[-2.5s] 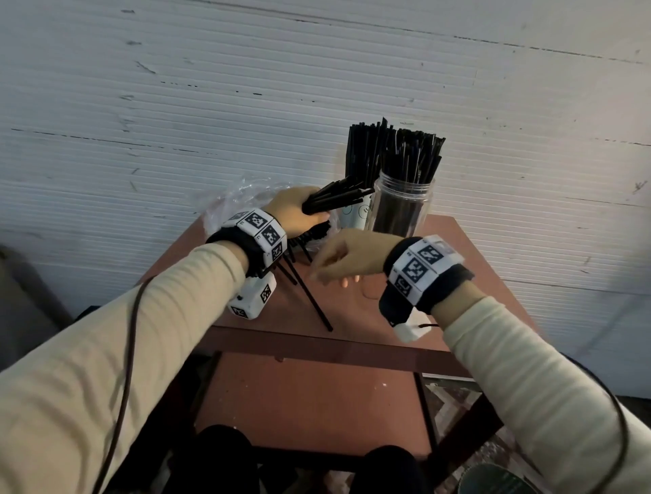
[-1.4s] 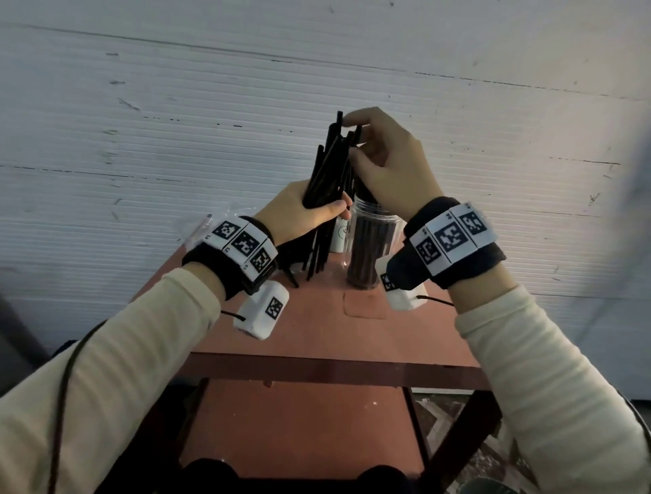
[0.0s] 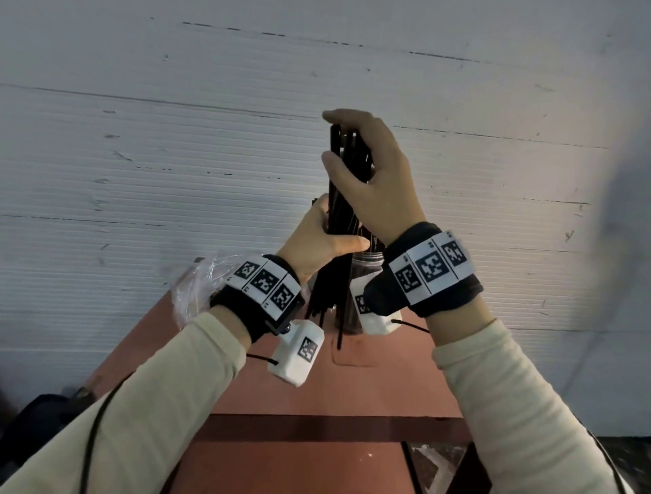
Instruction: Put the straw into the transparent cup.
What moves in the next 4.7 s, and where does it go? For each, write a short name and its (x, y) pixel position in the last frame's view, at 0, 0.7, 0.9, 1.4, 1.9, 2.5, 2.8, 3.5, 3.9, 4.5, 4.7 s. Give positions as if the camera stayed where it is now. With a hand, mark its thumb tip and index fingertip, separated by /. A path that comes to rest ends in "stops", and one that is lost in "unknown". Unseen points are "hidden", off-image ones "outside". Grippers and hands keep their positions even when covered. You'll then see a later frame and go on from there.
bundle of black straws: (340, 219) (320, 284) (322, 289) (319, 298) (318, 300) (316, 297) (321, 269) (413, 181) (386, 199) (364, 237) (364, 237)
left hand: (368, 243)/(359, 212) (350, 301)/(342, 289) (353, 307)/(348, 297) (353, 313)/(345, 294) (351, 324)/(343, 314) (354, 319)/(340, 323) (353, 301)/(344, 310) (394, 278)/(341, 215) (377, 277)/(352, 236) (378, 279)/(352, 238) (383, 277)/(355, 239)
right hand: (331, 156)/(329, 119) (299, 243)/(295, 224) (302, 240)/(299, 224) (305, 255)/(301, 239) (309, 255)/(307, 240) (300, 255)/(305, 234) (306, 266)/(332, 210) (391, 168)/(397, 170) (364, 193)/(380, 195) (358, 197)/(384, 156) (358, 211)/(354, 203)

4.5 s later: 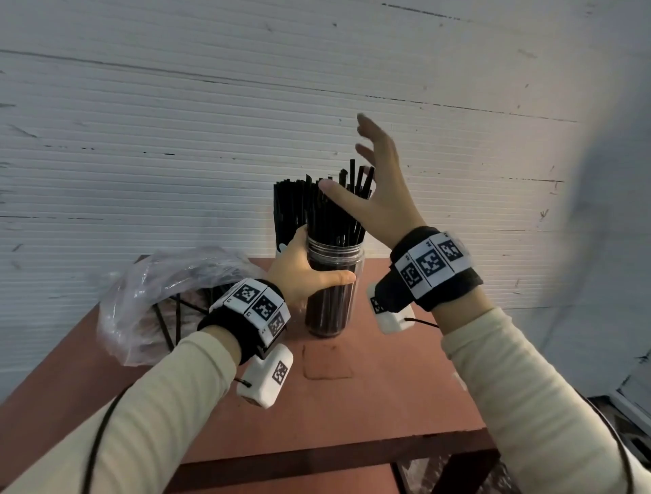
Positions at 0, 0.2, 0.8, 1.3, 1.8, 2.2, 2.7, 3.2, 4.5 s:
bundle of black straws: hidden hidden hidden hidden hidden hidden (210, 293) (205, 303) (250, 296)
clear plastic bag: (171, 300) (171, 300) (171, 300) (171, 300) (171, 300) (187, 301) (193, 290) (189, 294) (171, 299)
left hand: (353, 275)/(322, 228) (358, 275)/(325, 229) (352, 274)/(320, 226) (354, 274)/(317, 225) (229, 252)/(244, 232) (158, 290)/(194, 270) (163, 273)/(203, 248) (160, 284)/(195, 253) (232, 327)/(247, 267)
right hand: (325, 179)/(356, 126) (326, 196)/(321, 186) (344, 190)/(339, 163) (316, 199)/(310, 196) (247, 246)/(243, 250) (196, 324)/(204, 290) (210, 307)/(235, 287) (215, 317)/(195, 306) (264, 315)/(243, 309)

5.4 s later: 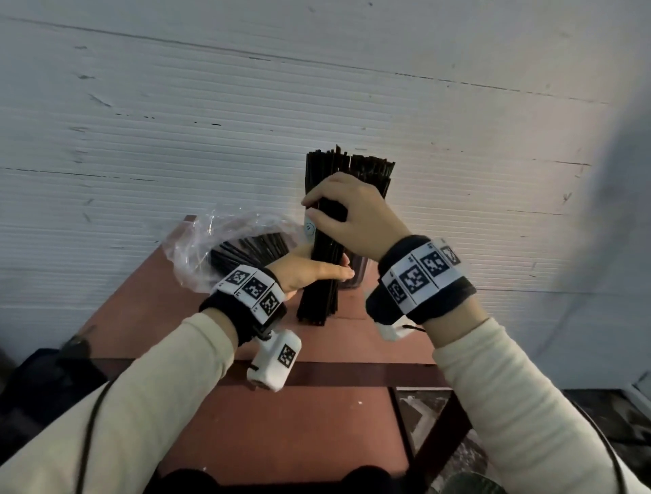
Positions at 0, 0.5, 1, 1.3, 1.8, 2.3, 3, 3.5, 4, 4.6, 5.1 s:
bundle of black straws: (324, 255) (321, 229) (364, 198) (407, 125) (389, 142) (394, 128) (362, 184) (362, 184) hidden hidden hidden
left hand: (352, 276)/(349, 268) (357, 233)/(345, 257) (391, 225)/(372, 199) (386, 221)/(336, 158) (376, 228)/(357, 190) (373, 229)/(356, 189) (375, 228)/(348, 190) (375, 227)/(349, 193) (372, 228)/(342, 191) (373, 224)/(354, 199) (253, 193)/(268, 178)
right hand: (311, 209)/(304, 203) (320, 213)/(356, 132) (345, 182)/(357, 184) (394, 106)/(414, 105) (378, 128)/(395, 129) (380, 111)/(396, 115) (359, 129)/(395, 93) (364, 146)/(357, 126) (349, 176)/(343, 161) (353, 160)/(350, 156) (289, 204)/(288, 211)

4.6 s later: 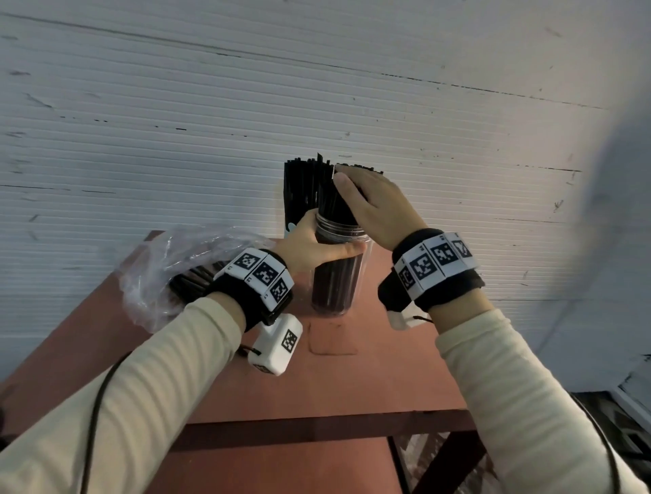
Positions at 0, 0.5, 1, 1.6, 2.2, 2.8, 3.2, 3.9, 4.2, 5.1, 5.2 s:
bundle of black straws: (195, 282) (195, 282) (195, 282) (195, 282) (187, 300) (191, 298) (185, 294) (200, 308) (198, 315) (227, 312) (243, 318)
clear plastic bag: (183, 273) (183, 273) (164, 283) (170, 278) (173, 277) (174, 272) (175, 273) (190, 280) stops
left hand: (362, 246)/(340, 216) (220, 213)/(237, 196) (178, 272)/(211, 247) (175, 270)/(208, 238) (160, 264)/(196, 233) (171, 262)/(205, 229) (166, 265)/(200, 230) (179, 270)/(213, 233) (182, 275)/(210, 234) (207, 276)/(204, 216) (238, 306)/(252, 241)
right hand: (338, 174)/(334, 168) (262, 226)/(262, 234) (230, 282)/(241, 266) (223, 288)/(223, 272) (202, 289)/(213, 284) (206, 307)/(195, 269) (206, 304)/(196, 295) (216, 337)/(217, 308) (223, 332)/(202, 310) (261, 325)/(242, 317) (273, 329)/(252, 322)

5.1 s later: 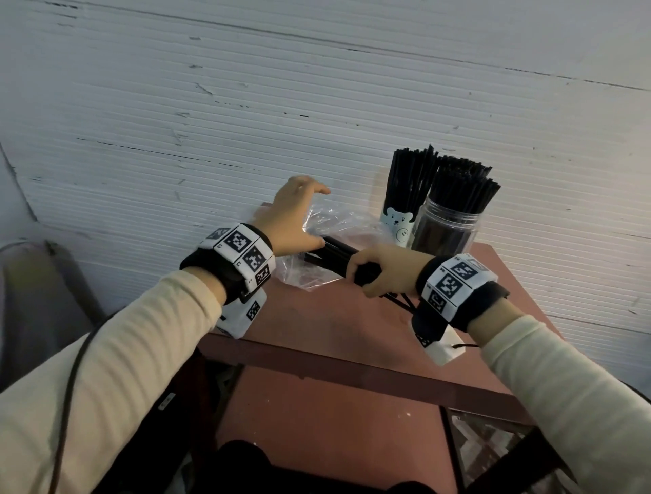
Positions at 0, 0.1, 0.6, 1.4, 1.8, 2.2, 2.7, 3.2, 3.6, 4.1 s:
bundle of black straws: (354, 267) (368, 271) (418, 243) (411, 239) (407, 248) (407, 248) (439, 230) (546, 128) (529, 123) (499, 143)
left hand: (324, 241)/(326, 190) (349, 268)/(365, 216) (421, 262)/(417, 253) (433, 254)/(434, 236) (445, 266)/(423, 272) (433, 262)/(419, 283) (454, 256)/(459, 250) (499, 222)/(440, 160) (468, 234)/(469, 216) (477, 212)/(463, 199)
right hand: (363, 289)/(347, 280) (375, 293)/(357, 284) (418, 251)/(398, 226) (395, 199)/(402, 165) (398, 212)/(393, 199) (409, 199)/(405, 193) (403, 238)/(417, 217) (512, 117)/(516, 126) (511, 105)/(518, 116) (472, 135)/(481, 146)

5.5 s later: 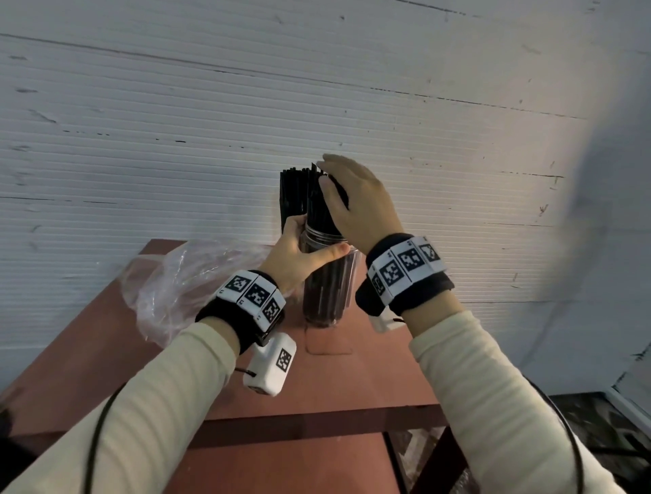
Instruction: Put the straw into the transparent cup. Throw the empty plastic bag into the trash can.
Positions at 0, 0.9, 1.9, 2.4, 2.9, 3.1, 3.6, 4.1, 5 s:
bundle of black straws: (328, 212) (328, 212) (351, 217) hidden hidden hidden hidden hidden hidden
transparent jar with threaded rim: (328, 280) (328, 280) (342, 276) (397, 244) (387, 232) stops
light blue bear cup of straws: (290, 219) (290, 219) (290, 219) (308, 239) (305, 241) (305, 242) (296, 241) stops
clear plastic bag: (188, 283) (188, 283) (188, 283) (188, 283) (188, 283) (188, 283) (188, 283) (225, 276) (282, 236)
left hand: (353, 245)/(319, 221) (339, 243)/(321, 218) (325, 236)/(323, 222) (321, 220)/(284, 201) (319, 228)/(291, 220) (319, 228)/(289, 217) (249, 219)/(253, 208) (199, 245)/(213, 223) (233, 223)/(227, 199)
right hand: (326, 174)/(320, 160) (328, 208)/(326, 185) (337, 248)/(349, 216) (389, 219)/(413, 210) (381, 210)/(418, 202) (382, 209)/(418, 196) (268, 295)/(260, 291) (259, 289)/(263, 273) (311, 251)/(307, 197)

